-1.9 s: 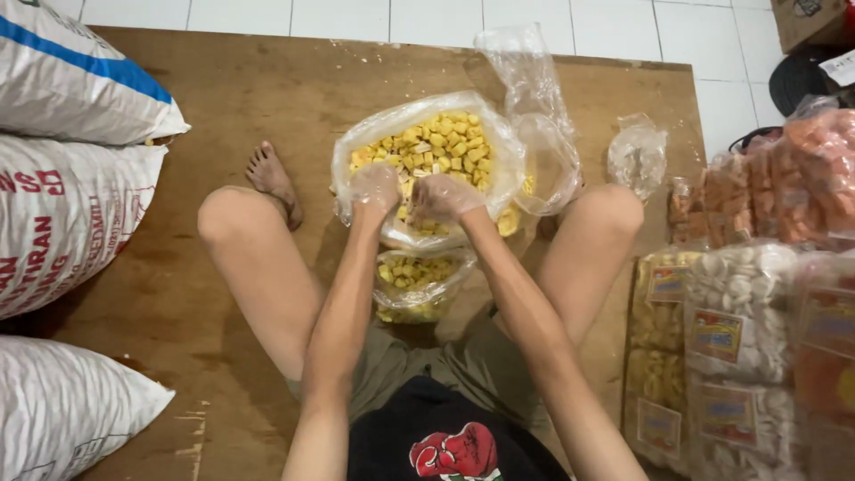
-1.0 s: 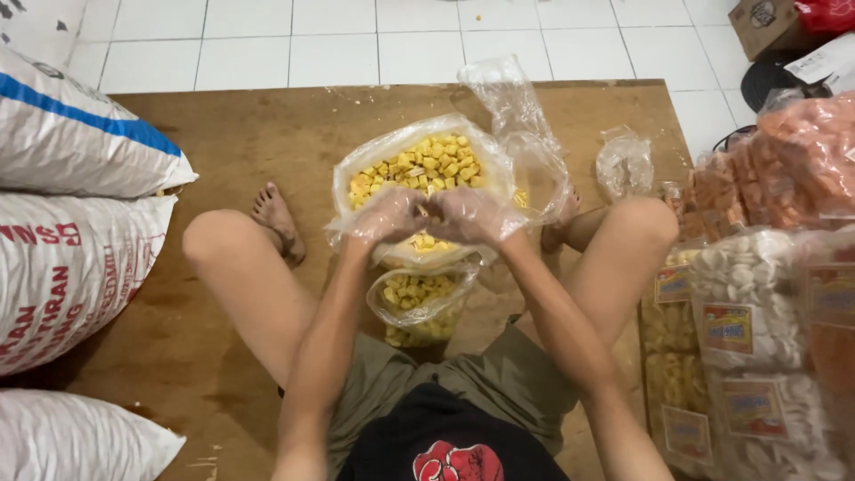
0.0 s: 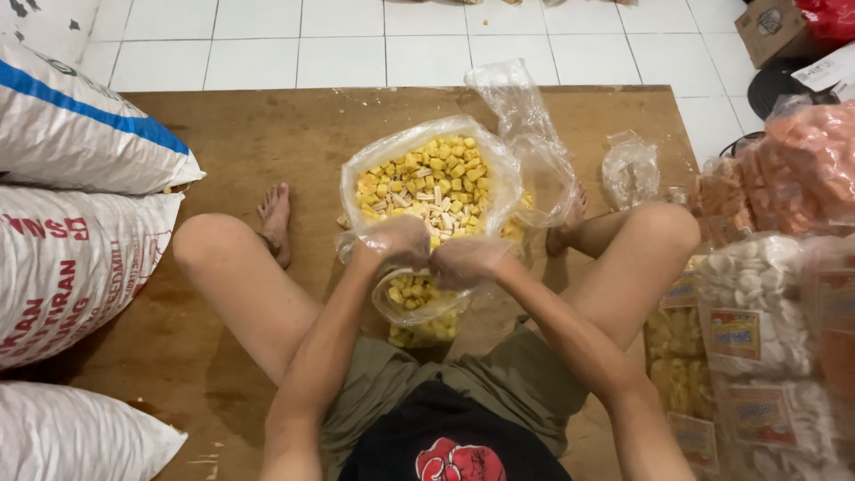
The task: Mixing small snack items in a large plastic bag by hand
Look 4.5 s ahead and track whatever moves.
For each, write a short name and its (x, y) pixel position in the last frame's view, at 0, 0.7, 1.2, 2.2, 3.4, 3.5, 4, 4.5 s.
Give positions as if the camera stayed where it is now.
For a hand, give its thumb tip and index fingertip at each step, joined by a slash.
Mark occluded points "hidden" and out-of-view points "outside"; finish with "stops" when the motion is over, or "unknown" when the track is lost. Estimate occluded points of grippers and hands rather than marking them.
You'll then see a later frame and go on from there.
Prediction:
handful of yellow snack pieces: hidden hidden (429, 213) (417, 216) (432, 263) (429, 270) hidden hidden
left hand: (429, 270)/(418, 260) (420, 235)/(413, 229) (421, 224)/(420, 222) (400, 218)/(399, 220) (419, 292)/(416, 282) (421, 290)/(417, 281) (429, 246)/(429, 242) (407, 237)/(403, 222)
right hand: (443, 295)/(446, 288) (440, 238)/(442, 221) (428, 225)/(428, 215) (425, 231)/(423, 220) (436, 296)/(452, 292) (439, 301)/(452, 294) (436, 255)/(445, 251) (428, 247)/(428, 236)

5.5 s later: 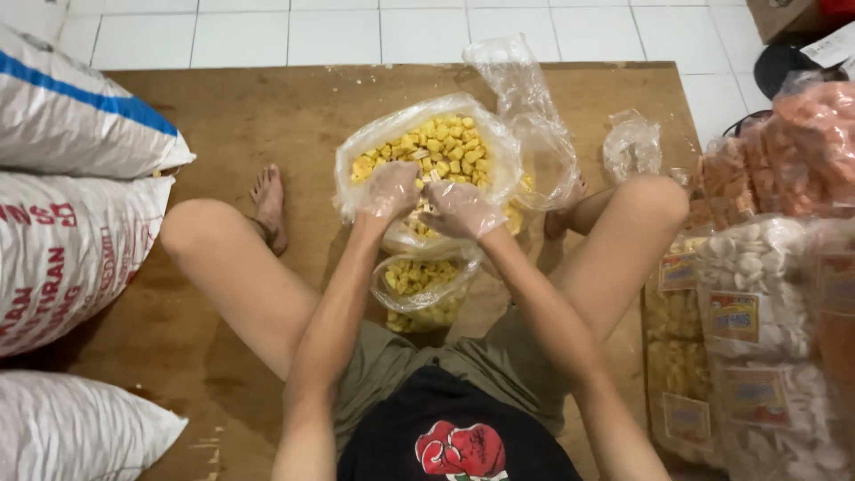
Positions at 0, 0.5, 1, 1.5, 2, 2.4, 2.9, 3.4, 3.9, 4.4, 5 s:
handful of yellow and cream snack pieces: (422, 196) (430, 210) (434, 219) (431, 208) (431, 212) (421, 200) hidden hidden hidden hidden hidden
pale snack stick: hidden hidden hidden hidden hidden hidden hidden hidden hidden (450, 189) (453, 207)
left hand: (417, 201)/(412, 193) (427, 227)/(425, 230) (423, 239)/(423, 238) (416, 219)/(415, 217) (417, 208)/(421, 207) (409, 208)/(418, 199) (410, 221)/(410, 216) (399, 207)/(393, 200) (394, 196)/(396, 198) (421, 205)/(425, 210) (433, 246)/(426, 250)
right hand: (426, 224)/(426, 203) (425, 230)/(432, 221) (454, 235)/(436, 225) (440, 229)/(434, 218) (436, 227)/(433, 219) (435, 213)/(433, 207) (443, 256)/(436, 241) (460, 213)/(462, 203) (452, 219)/(447, 220) (456, 210)/(440, 198) (458, 222)/(442, 213)

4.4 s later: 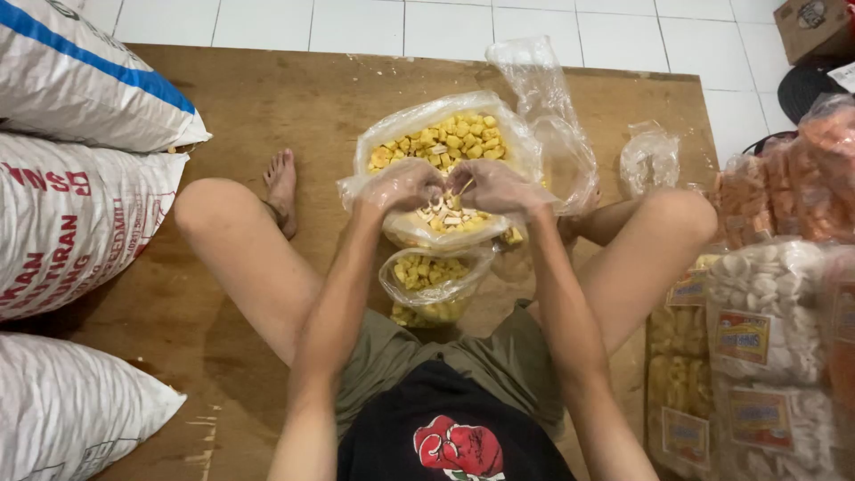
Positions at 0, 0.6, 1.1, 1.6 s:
pale snack stick: (465, 187) (468, 205) hidden hidden
left hand: (434, 201)/(438, 207) (444, 243)/(437, 246) (436, 212)/(437, 205) (450, 163)/(428, 153)
right hand: (470, 209)/(454, 196) (472, 220)/(456, 210) (461, 226)/(447, 208) (452, 140)/(473, 139)

